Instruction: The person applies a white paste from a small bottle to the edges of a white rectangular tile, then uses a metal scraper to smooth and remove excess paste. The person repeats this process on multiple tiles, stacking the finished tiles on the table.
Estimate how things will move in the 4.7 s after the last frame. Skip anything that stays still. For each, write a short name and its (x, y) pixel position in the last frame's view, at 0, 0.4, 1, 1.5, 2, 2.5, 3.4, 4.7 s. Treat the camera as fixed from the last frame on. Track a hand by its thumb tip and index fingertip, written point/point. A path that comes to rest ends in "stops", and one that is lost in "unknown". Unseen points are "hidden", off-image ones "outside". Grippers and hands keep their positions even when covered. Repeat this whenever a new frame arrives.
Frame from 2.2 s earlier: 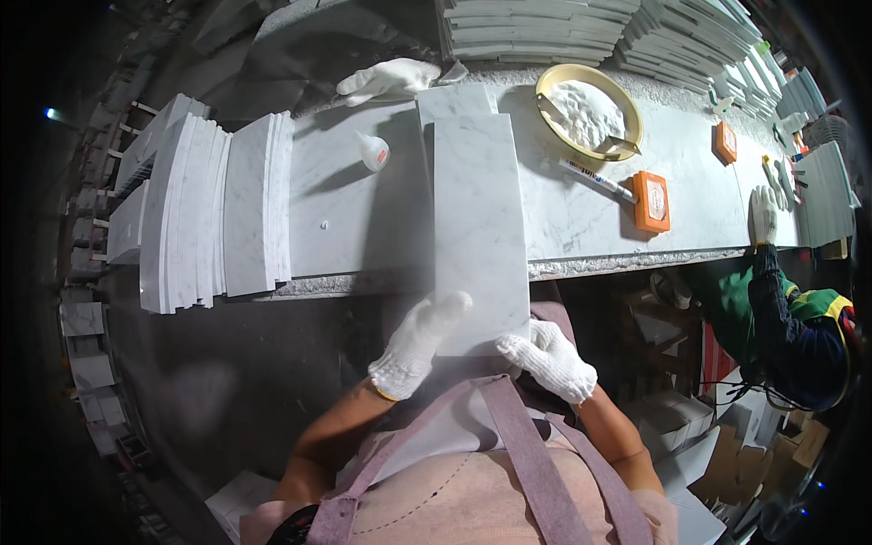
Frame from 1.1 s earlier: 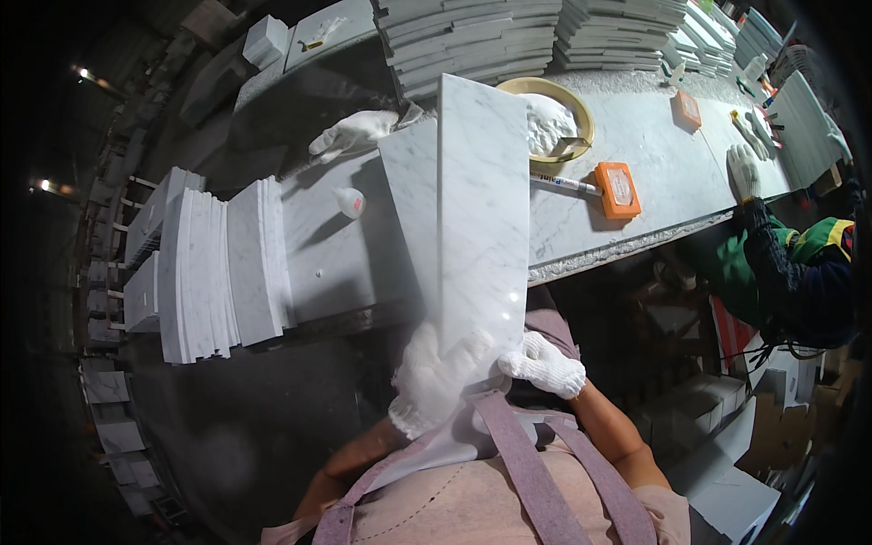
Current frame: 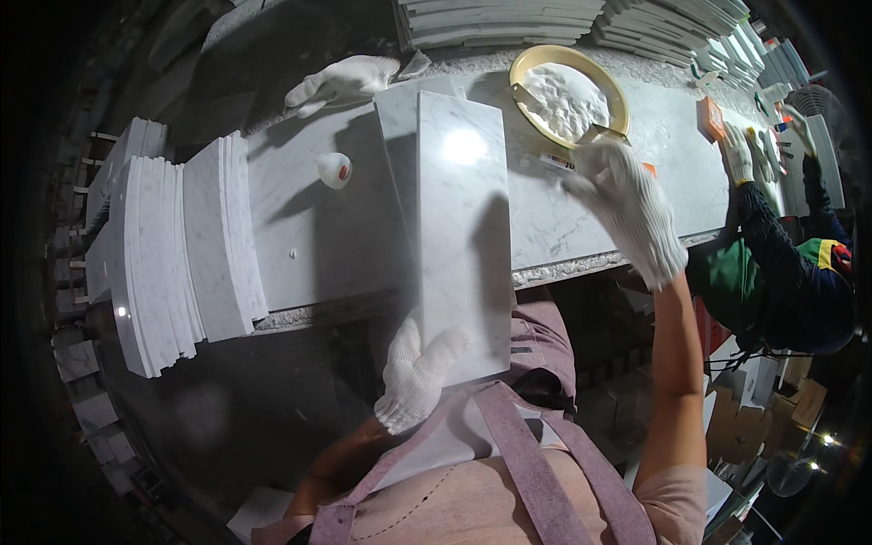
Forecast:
white rectangular marble tile: (465, 232) (464, 229) (466, 228) (469, 228) (471, 228) (470, 233) (473, 236) (281, 305)
thin metal scraper blade: (527, 99) (513, 92) (584, 176) (509, 146) (481, 142) (468, 144) (469, 152) (587, 227)
left hand: (462, 333)/(449, 302) (459, 330)/(449, 301) (459, 329)/(446, 300) (457, 332)/(445, 307) (456, 328)/(445, 303) (453, 325)/(442, 299) (447, 319)/(443, 295) (316, 340)/(317, 306)
right hand: (571, 188)/(581, 155) (510, 94)/(506, 80) (619, 192)/(620, 178) (544, 170)/(541, 163) (505, 168)/(503, 142) (501, 168)/(491, 147) (506, 164)/(487, 147) (605, 265)/(583, 219)

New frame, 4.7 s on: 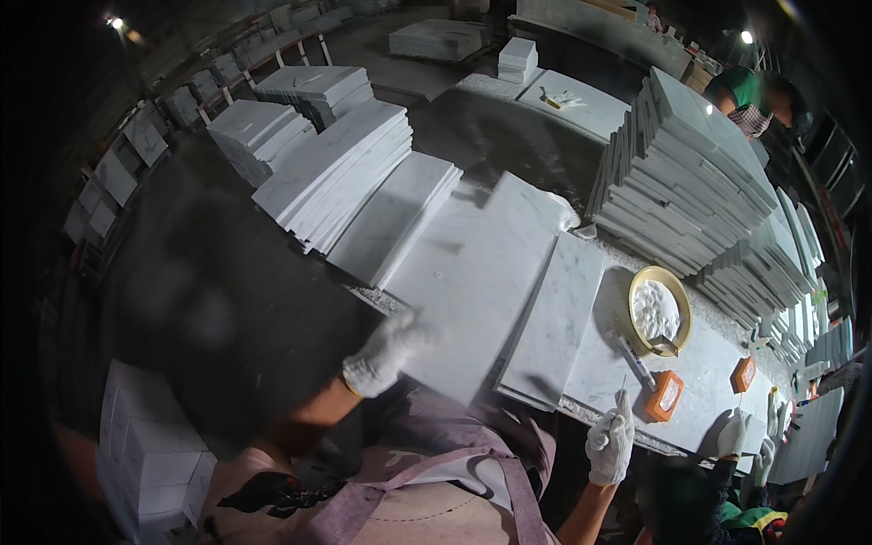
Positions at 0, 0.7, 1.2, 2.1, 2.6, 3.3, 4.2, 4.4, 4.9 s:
white rectangular marble tile: (484, 283) (399, 217) (411, 226) (402, 207) stops
thin metal scraper blade: (623, 392) (592, 382) (593, 385) (599, 395) (620, 367) (596, 346) (571, 327) (574, 328) (587, 346)
thin metal scraper blade: (664, 343) (664, 343) (664, 343) (664, 343) (664, 343) (664, 343) (664, 343) (660, 341) (614, 374)
left hand: (434, 327)/(437, 314) (371, 249)/(362, 241) (365, 241)/(361, 218) (422, 220)/(415, 192) (436, 230)/(426, 195) (577, 374)/(572, 374) (550, 338)/(548, 334) (558, 337)/(555, 339) (572, 352)/(563, 349)
right hand: (620, 420)/(620, 390) (595, 414)/(595, 382) (599, 416)/(598, 386) (599, 429)/(601, 399) (612, 405)/(617, 385) (580, 383)/(600, 363) (666, 347)/(683, 336) (669, 355)/(674, 354) (613, 394)/(613, 387)

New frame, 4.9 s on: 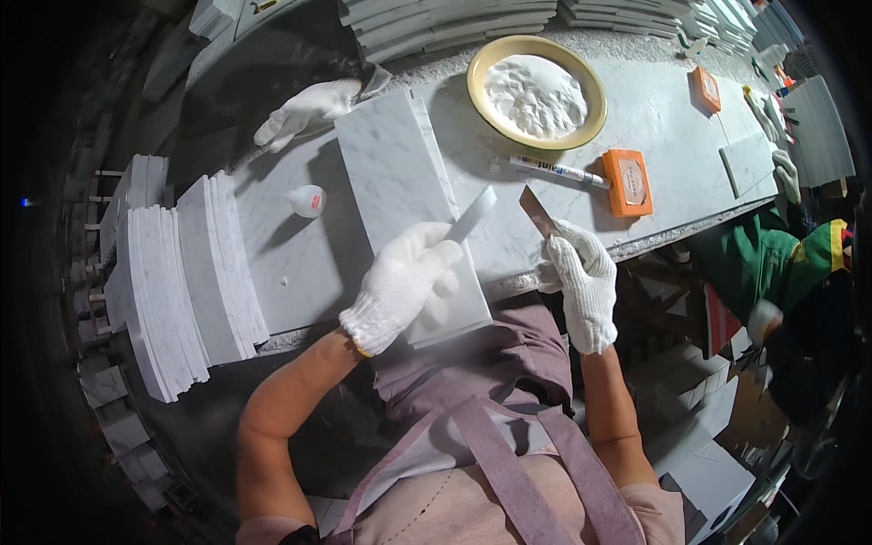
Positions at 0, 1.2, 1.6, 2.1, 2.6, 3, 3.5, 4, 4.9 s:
thin metal scraper blade: (471, 217) (568, 233) (576, 230) (568, 235) (569, 236) (575, 233) (578, 231) (579, 234) (577, 223)
thin metal scraper blade: (538, 214) (578, 234) (560, 240) (580, 232) (586, 227) (569, 234) (561, 245) (567, 254) (628, 252)
left hand: (454, 247)/(450, 240) (555, 248)/(555, 247) (555, 249)/(555, 250) (556, 247)/(555, 249) (557, 247)/(554, 248) (558, 248)/(555, 247) (560, 245)/(559, 247) (550, 256)/(548, 250) (554, 235)/(550, 224)
right hand: (554, 242)/(550, 227) (585, 263)/(589, 230) (580, 264)/(576, 234) (590, 255)/(594, 222) (582, 255)/(587, 221) (586, 259)/(582, 231) (578, 276)/(581, 243) (588, 279)/(583, 245) (612, 275)/(592, 255)

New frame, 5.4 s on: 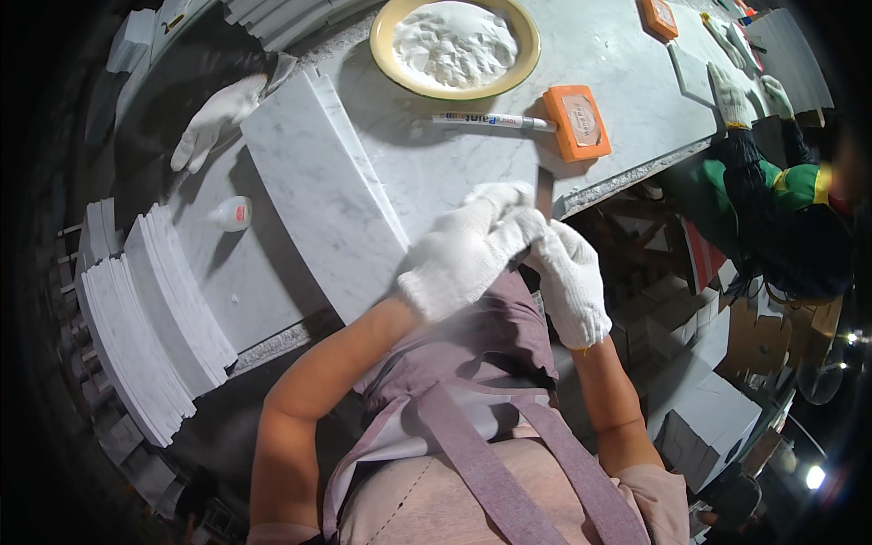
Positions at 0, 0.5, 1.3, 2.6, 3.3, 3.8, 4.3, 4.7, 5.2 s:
thin metal scraper blade: (558, 201) (590, 223) (531, 195) (513, 211) (518, 208) (523, 200) (526, 193) (562, 192) (521, 231)
thin metal scraper blade: (544, 193) (525, 191) (503, 201) (522, 191) (518, 188) (511, 190) (506, 196) (533, 207) (530, 208)
left hand: (529, 221)/(519, 202) (518, 214)/(517, 203) (501, 219)/(498, 212) (509, 209)/(510, 213) (503, 222)/(499, 221) (504, 221)/(503, 227) (504, 222)/(501, 216) (492, 219)/(487, 216) (492, 220)/(490, 221)
right hand: (535, 232)/(522, 223) (575, 238)/(592, 195) (533, 226)/(535, 187) (527, 235)/(523, 195) (533, 237)/(519, 201) (529, 231)/(527, 193) (529, 223)/(526, 189) (561, 218)/(565, 183) (530, 246)/(536, 207)

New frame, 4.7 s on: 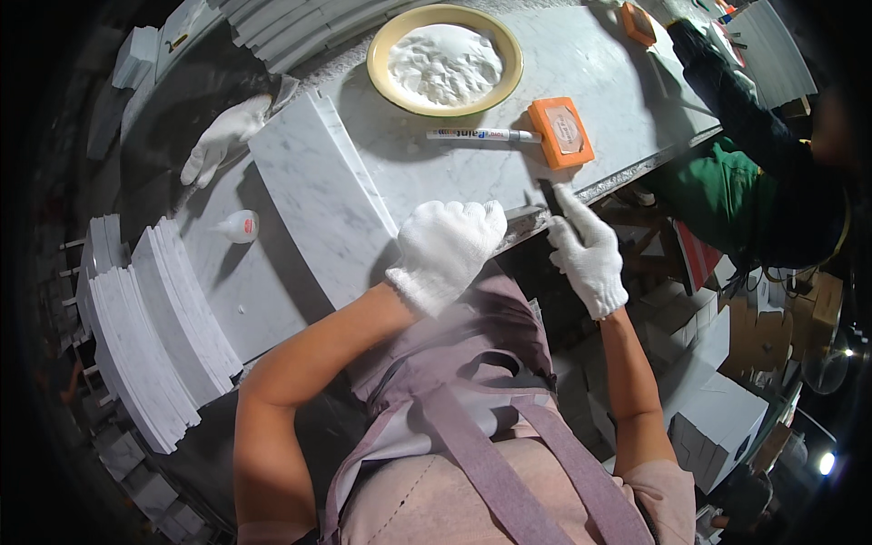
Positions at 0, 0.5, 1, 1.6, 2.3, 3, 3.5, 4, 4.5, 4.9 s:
white rectangular marble tile: (327, 208) (327, 208) (327, 208) (327, 208) (327, 208) (327, 208) (333, 222) (333, 194) (333, 169) (336, 164)
thin metal scraper blade: (550, 199) (513, 237) (556, 214) (536, 211) (530, 203) (527, 226) (467, 246) (442, 242) (457, 199) (446, 183)
thin metal scraper blade: (522, 213) (520, 214) hidden hidden (385, 81) stops
left hand: (485, 227)/(480, 224) (485, 228)/(483, 229) (487, 223)/(491, 213) (383, 77)/(377, 79) (442, 361)/(471, 335) (379, 240)/(339, 195) (410, 344)/(337, 297) (398, 306)/(341, 264) (390, 283)/(338, 248) (392, 266)/(347, 235)
right hand: (550, 222)/(552, 190) (522, 250)/(526, 214) (550, 241)/(563, 205) (541, 242)/(557, 201) (530, 236)/(546, 192) (522, 258)/(533, 216) (460, 272)/(449, 256) (446, 263)/(434, 243) (454, 221)/(448, 220) (446, 210)/(444, 207)

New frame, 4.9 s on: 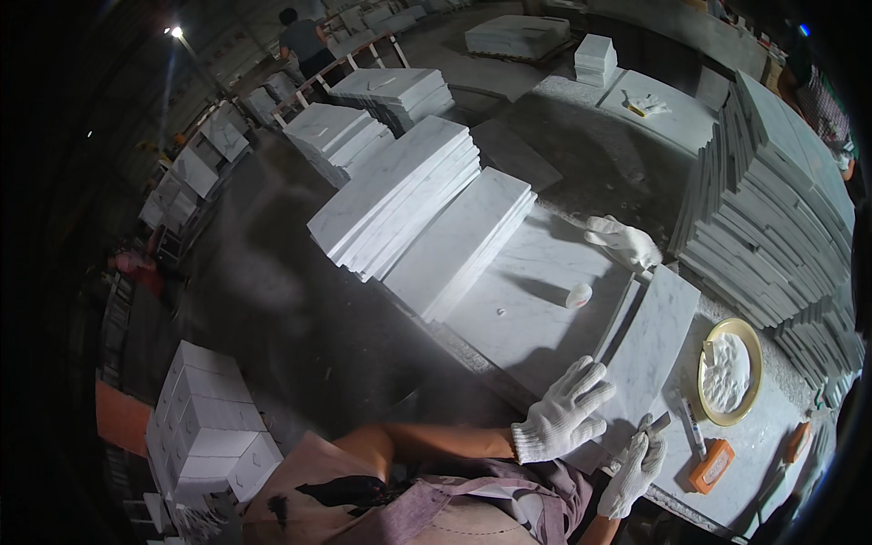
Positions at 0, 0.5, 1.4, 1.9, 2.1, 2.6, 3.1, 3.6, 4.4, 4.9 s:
white rectangular marble tile: (650, 352) (649, 357) (642, 359) (640, 357) (641, 357) (640, 359) (639, 360) stops
thin metal scraper blade: (658, 425) (657, 426) (711, 389) (708, 384) (710, 385) (637, 414) (617, 416) (641, 428) (665, 456) (699, 426)
left hand: (598, 426)/(611, 386) (597, 420)/(611, 391) (589, 428)/(609, 405) (590, 429)/(604, 409) (596, 426)/(606, 409) (590, 427)/(598, 416) (583, 440)/(580, 433) (583, 440)/(584, 433) (566, 322)/(548, 281) (579, 305)/(561, 280)
right hand: (642, 436)/(641, 432) (642, 435)/(640, 429) (713, 409)/(720, 399) (716, 401)/(716, 392) (717, 405)/(719, 396) (644, 437)/(649, 426) (618, 442)/(630, 429) (638, 451)/(656, 436) (655, 465)/(652, 458) (688, 452)/(706, 427)

